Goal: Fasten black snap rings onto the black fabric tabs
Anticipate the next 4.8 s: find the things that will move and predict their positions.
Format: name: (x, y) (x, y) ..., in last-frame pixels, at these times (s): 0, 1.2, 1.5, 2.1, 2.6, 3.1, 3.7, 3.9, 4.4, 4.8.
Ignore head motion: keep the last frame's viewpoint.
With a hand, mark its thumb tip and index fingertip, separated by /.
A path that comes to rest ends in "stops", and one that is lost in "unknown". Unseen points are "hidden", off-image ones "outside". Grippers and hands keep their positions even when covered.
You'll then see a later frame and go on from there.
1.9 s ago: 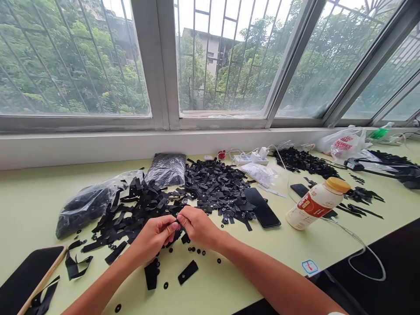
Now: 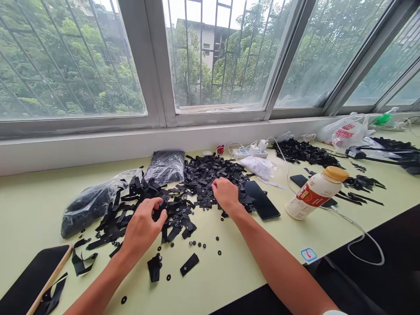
black fabric tab: hidden (177, 213) (174, 212) (175, 218) (175, 215) (175, 222) hidden hidden hidden hidden
left hand: (163, 210)/(161, 202) (177, 215)/(171, 229) (176, 215)/(171, 230) (181, 223)/(173, 235) (172, 220)/(163, 231) (175, 219)/(165, 231) (170, 216)/(166, 222) (169, 214)/(172, 212) stops
right hand: (213, 184)/(214, 186) (178, 206)/(179, 204) (176, 212)/(172, 213) (177, 214)/(174, 223) (177, 216)/(171, 210) (177, 218)/(180, 219) (216, 183)/(216, 181) (215, 184)/(216, 184) stops

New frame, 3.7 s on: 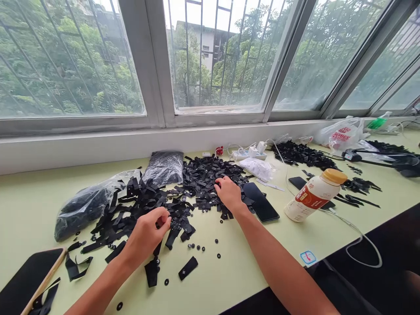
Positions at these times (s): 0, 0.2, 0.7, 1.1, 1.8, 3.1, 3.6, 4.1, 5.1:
black fabric tab: (161, 222) (163, 219) (165, 220) (163, 219) (170, 217) hidden hidden hidden hidden
left hand: (170, 218)/(166, 225) (169, 217)/(172, 214) (173, 219)/(176, 216) (172, 218)/(174, 216) (173, 219)/(175, 215) (148, 204)/(146, 194) unknown
right hand: (216, 185)/(217, 183) (216, 185)/(216, 186) (216, 186)/(217, 186) (216, 187)/(216, 188) (179, 215)/(171, 219) (184, 204)/(183, 203) (194, 191)/(192, 195) (190, 197)/(189, 195) (184, 206)/(179, 209)

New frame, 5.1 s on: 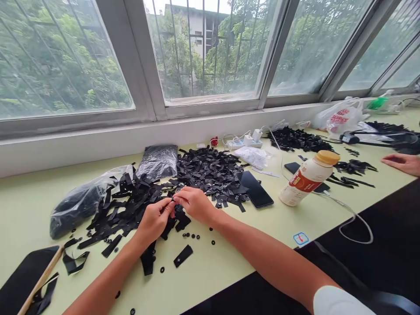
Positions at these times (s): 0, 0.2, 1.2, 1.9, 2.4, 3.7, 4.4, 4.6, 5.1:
black fabric tab: hidden hidden (140, 191) (174, 191) (170, 196) (173, 205) (170, 204) (169, 202) hidden
left hand: (176, 204)/(174, 216) (177, 205)/(173, 217) (145, 191)/(147, 181) (175, 202)/(174, 187) (172, 201)/(174, 204) (173, 202)/(168, 215) (173, 204)/(167, 216) (170, 204)/(160, 216) (147, 193)/(137, 185)
right hand: (177, 199)/(174, 202) (178, 197)/(178, 206) (193, 183)/(190, 180) (183, 183)/(178, 186) (176, 197)/(171, 199) (174, 201)/(181, 211) (176, 202)/(176, 206) (175, 201)/(182, 209) (208, 177)/(208, 179)

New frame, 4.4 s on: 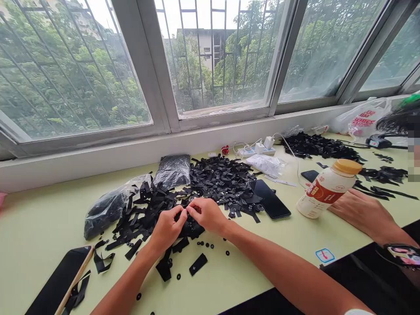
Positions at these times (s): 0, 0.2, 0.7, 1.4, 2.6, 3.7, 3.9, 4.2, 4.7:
black fabric tab: hidden hidden hidden (182, 211) (190, 212) (186, 210) stops
left hand: (187, 211)/(182, 222) (184, 211)/(175, 222) (164, 199)/(155, 192) (187, 211)/(188, 201) (190, 211)/(194, 205) (190, 210)/(190, 217) (190, 211)/(195, 215) (188, 208)/(192, 213) (187, 211)/(188, 215)
right hand: (189, 209)/(189, 212) (188, 208)/(195, 216) (220, 184)/(220, 186) (213, 181)/(211, 182) (193, 213)/(191, 218) (191, 207)/(187, 211) (190, 209)/(186, 208) (190, 207)/(187, 212) (186, 211)/(189, 219)

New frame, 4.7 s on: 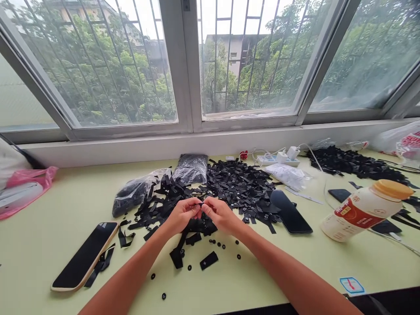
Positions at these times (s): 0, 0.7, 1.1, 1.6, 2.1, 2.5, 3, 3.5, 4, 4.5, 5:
black fabric tab: hidden hidden hidden hidden (196, 201) (201, 202) (200, 196) (202, 198) (206, 204) (204, 203) (199, 199)
left hand: (203, 207)/(203, 211) (197, 199)/(195, 207) (203, 204)/(202, 211) (189, 198)/(187, 186) (203, 206)/(203, 193) (203, 202)/(205, 205) (201, 199)/(199, 198) (203, 200)/(200, 208) (208, 210)/(206, 213) (206, 207)/(210, 207) (204, 203)/(202, 211)
right hand: (202, 207)/(204, 215) (208, 197)/(218, 211) (204, 205)/(202, 207) (235, 188)/(233, 188) (221, 187)/(219, 186) (208, 203)/(203, 203) (222, 192)/(220, 182) (205, 202)/(203, 204) (211, 196)/(215, 203) (208, 199)/(209, 207) (205, 202)/(200, 201)

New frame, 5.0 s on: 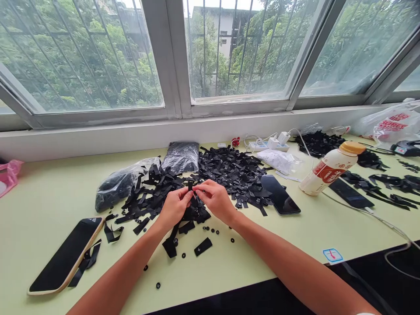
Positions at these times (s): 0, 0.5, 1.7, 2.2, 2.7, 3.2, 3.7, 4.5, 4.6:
left hand: (196, 190)/(195, 198) (200, 196)/(198, 207) (196, 191)/(192, 204) (191, 190)/(192, 188) (163, 175)/(153, 163) (193, 192)/(196, 180) (195, 192)/(196, 194) (191, 190)/(192, 195) (189, 188)/(188, 197)
right hand: (198, 190)/(192, 189) (197, 193)/(192, 192) (197, 187)/(198, 197) (199, 193)/(199, 202) (215, 174)/(216, 182) (220, 177)/(219, 180) (205, 187)/(203, 186) (199, 190)/(201, 198) (200, 187)/(201, 193)

